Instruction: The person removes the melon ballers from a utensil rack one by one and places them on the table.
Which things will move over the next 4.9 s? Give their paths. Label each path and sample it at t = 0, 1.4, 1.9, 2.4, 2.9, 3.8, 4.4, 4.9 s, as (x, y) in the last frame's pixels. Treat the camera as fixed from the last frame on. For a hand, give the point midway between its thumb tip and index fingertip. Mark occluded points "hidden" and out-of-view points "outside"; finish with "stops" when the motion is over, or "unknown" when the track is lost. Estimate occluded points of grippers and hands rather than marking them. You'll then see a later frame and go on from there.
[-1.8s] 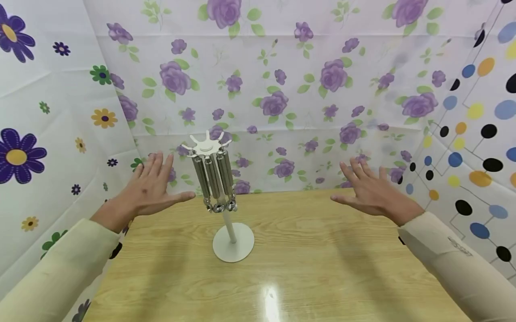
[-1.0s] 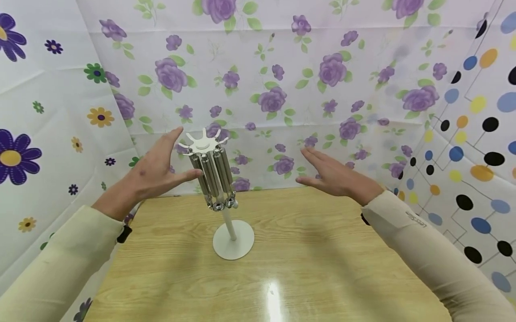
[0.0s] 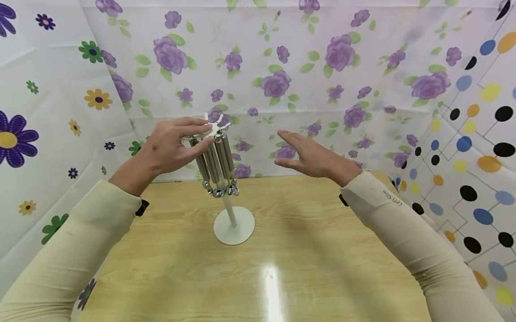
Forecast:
small steel melon baller: hidden hidden (226, 159) (226, 155) (237, 147) (254, 170) (261, 184) (263, 192)
right hand: (273, 146) (238, 140) (223, 141) (222, 142) (233, 138) (250, 160) (256, 173) (259, 181)

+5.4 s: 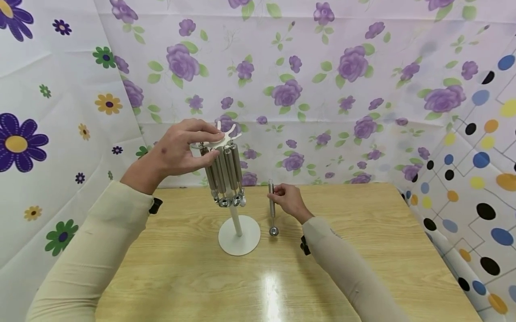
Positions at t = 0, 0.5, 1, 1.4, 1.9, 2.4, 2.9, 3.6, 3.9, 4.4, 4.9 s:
small steel melon baller: (272, 207) (273, 215) (274, 226) (275, 231) stops
right hand: (267, 194) (268, 200) (270, 210) (271, 215) (271, 215) (274, 201) (275, 187) (267, 173) (264, 169) (258, 166) (245, 163)

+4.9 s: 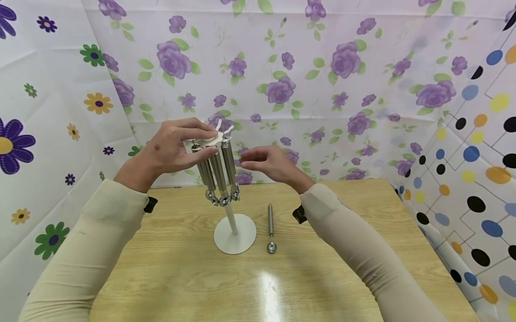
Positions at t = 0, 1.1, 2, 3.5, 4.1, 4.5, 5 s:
large oval steel scoop: (230, 165) (230, 166) (252, 164) (281, 183) (283, 195) (285, 204) (288, 213)
right hand: (239, 161) (229, 160) (248, 161) (276, 178) (278, 188) (280, 196) (283, 202)

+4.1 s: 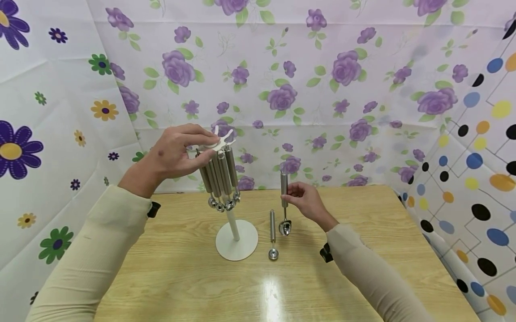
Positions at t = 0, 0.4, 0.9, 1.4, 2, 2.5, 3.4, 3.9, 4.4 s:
large oval steel scoop: (285, 200) (287, 210) (289, 219) (289, 224) (289, 236) stops
right hand: (280, 193) (282, 201) (285, 207) (286, 211) (285, 222) (283, 226) (287, 218) (279, 194) (272, 177)

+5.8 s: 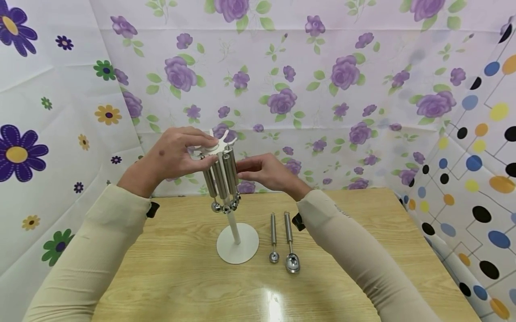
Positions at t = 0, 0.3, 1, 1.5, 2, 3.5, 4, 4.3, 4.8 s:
small steel melon baller: (232, 175) (232, 176) (240, 167) (252, 169) (267, 176) (302, 205) (305, 213) (306, 220) (307, 232)
right hand: (234, 171) (231, 171) (239, 166) (250, 168) (264, 175) (297, 203) (300, 211) (302, 217) (303, 225)

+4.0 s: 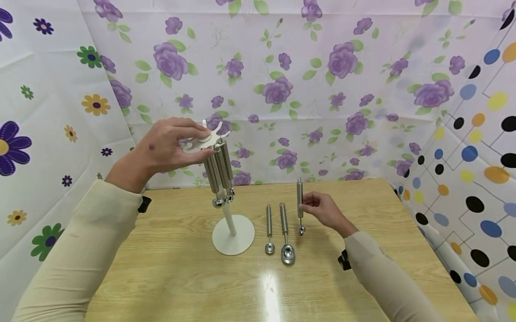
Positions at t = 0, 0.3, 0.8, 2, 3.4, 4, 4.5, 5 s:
small steel melon baller: (300, 206) (302, 212) (302, 224) (300, 228) stops
right hand: (296, 203) (297, 210) (298, 217) (295, 222) (293, 182) (270, 164) (247, 159) (226, 163)

